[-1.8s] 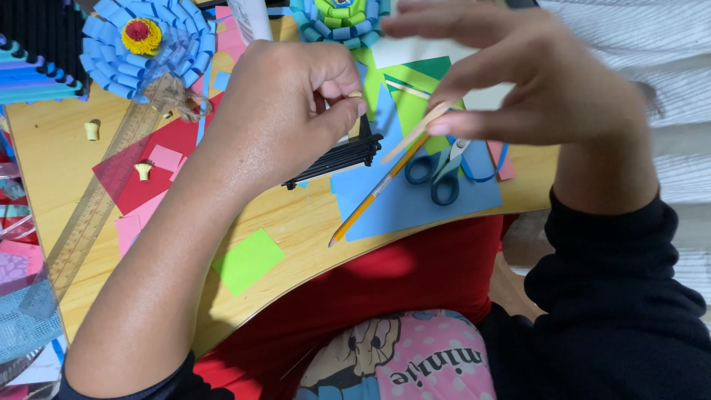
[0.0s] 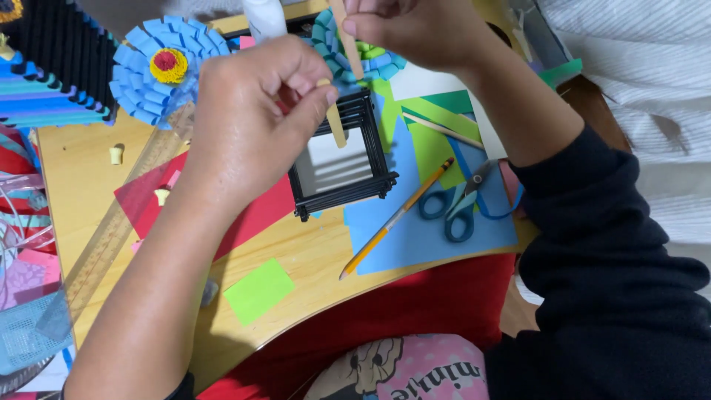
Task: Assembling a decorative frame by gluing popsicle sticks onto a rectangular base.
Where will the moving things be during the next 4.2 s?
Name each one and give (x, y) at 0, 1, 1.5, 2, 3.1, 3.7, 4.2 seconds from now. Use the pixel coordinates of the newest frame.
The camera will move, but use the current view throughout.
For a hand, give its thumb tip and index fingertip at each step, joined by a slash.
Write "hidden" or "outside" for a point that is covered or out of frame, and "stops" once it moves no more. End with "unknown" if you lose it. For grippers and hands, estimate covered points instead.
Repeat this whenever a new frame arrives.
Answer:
wooden popsicle stick: (333, 114) (352, 98) stops
wooden popsicle stick: hidden (356, 62) (357, 71) stops
left hand: (332, 86)/(323, 99) (351, 77)/(340, 89) (342, 73)/(332, 89) (340, 76)/(332, 86) (341, 82)/(330, 80) stops

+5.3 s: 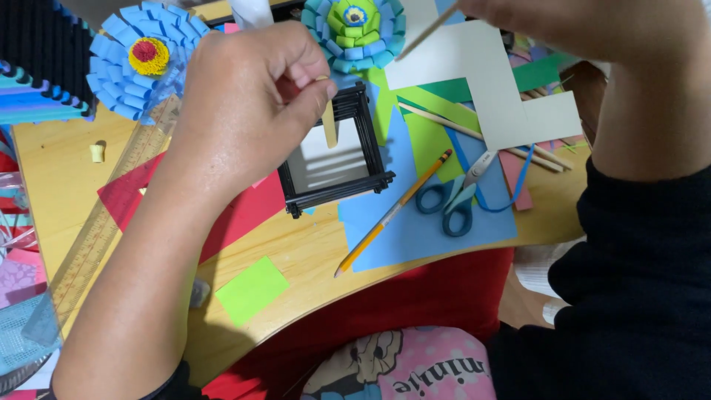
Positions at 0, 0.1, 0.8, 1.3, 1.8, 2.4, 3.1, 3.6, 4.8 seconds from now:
wooden popsicle stick: (328, 114) (329, 113) (328, 125) (337, 111) (346, 105) (352, 98) (357, 93) (358, 97) (358, 100)
wooden popsicle stick: (439, 54) (447, 52) (407, 114) (401, 105) (389, 92) (379, 95) (378, 98) (377, 102) (381, 108)
left hand: (322, 81)/(313, 94) (324, 82)/(316, 98) (334, 116)/(331, 119) (343, 101)/(337, 109) (355, 96)/(353, 100) (361, 94)/(359, 103) (368, 84)/(358, 100) (368, 89)/(355, 85) (366, 86)/(356, 87)

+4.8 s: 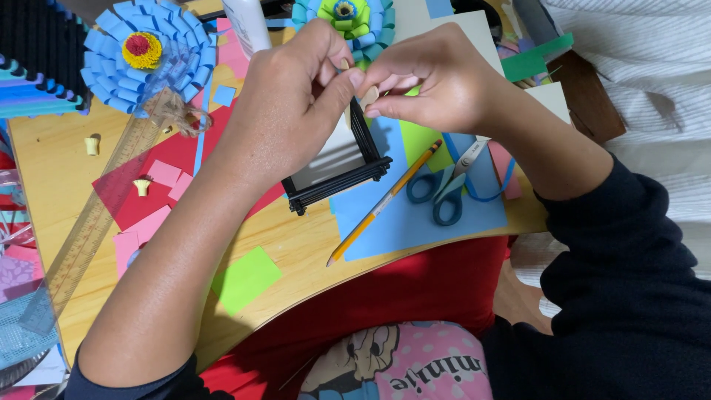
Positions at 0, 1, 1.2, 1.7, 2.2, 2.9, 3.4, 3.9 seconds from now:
wooden popsicle stick: (345, 89) (368, 141) (299, 106) (219, 145) (226, 134) (235, 134) (244, 136) (244, 130)
wooden popsicle stick: (370, 98) (396, 132) (411, 98) (322, 111) (281, 126) (274, 119) stops
left hand: (353, 75)/(343, 76) (375, 124)/(361, 128) (269, 76)/(262, 85) (188, 108)/(189, 112) (219, 118)/(212, 122) (228, 120)/(218, 119) (243, 127)/(228, 129) (246, 122)/(232, 126)
right hand: (362, 113)/(365, 103) (392, 144)/(390, 130) (416, 107)/(409, 88) (323, 114)/(318, 108) (283, 132)/(276, 127) (270, 128)/(265, 120) (273, 131)/(267, 119) (276, 134)/(270, 121)

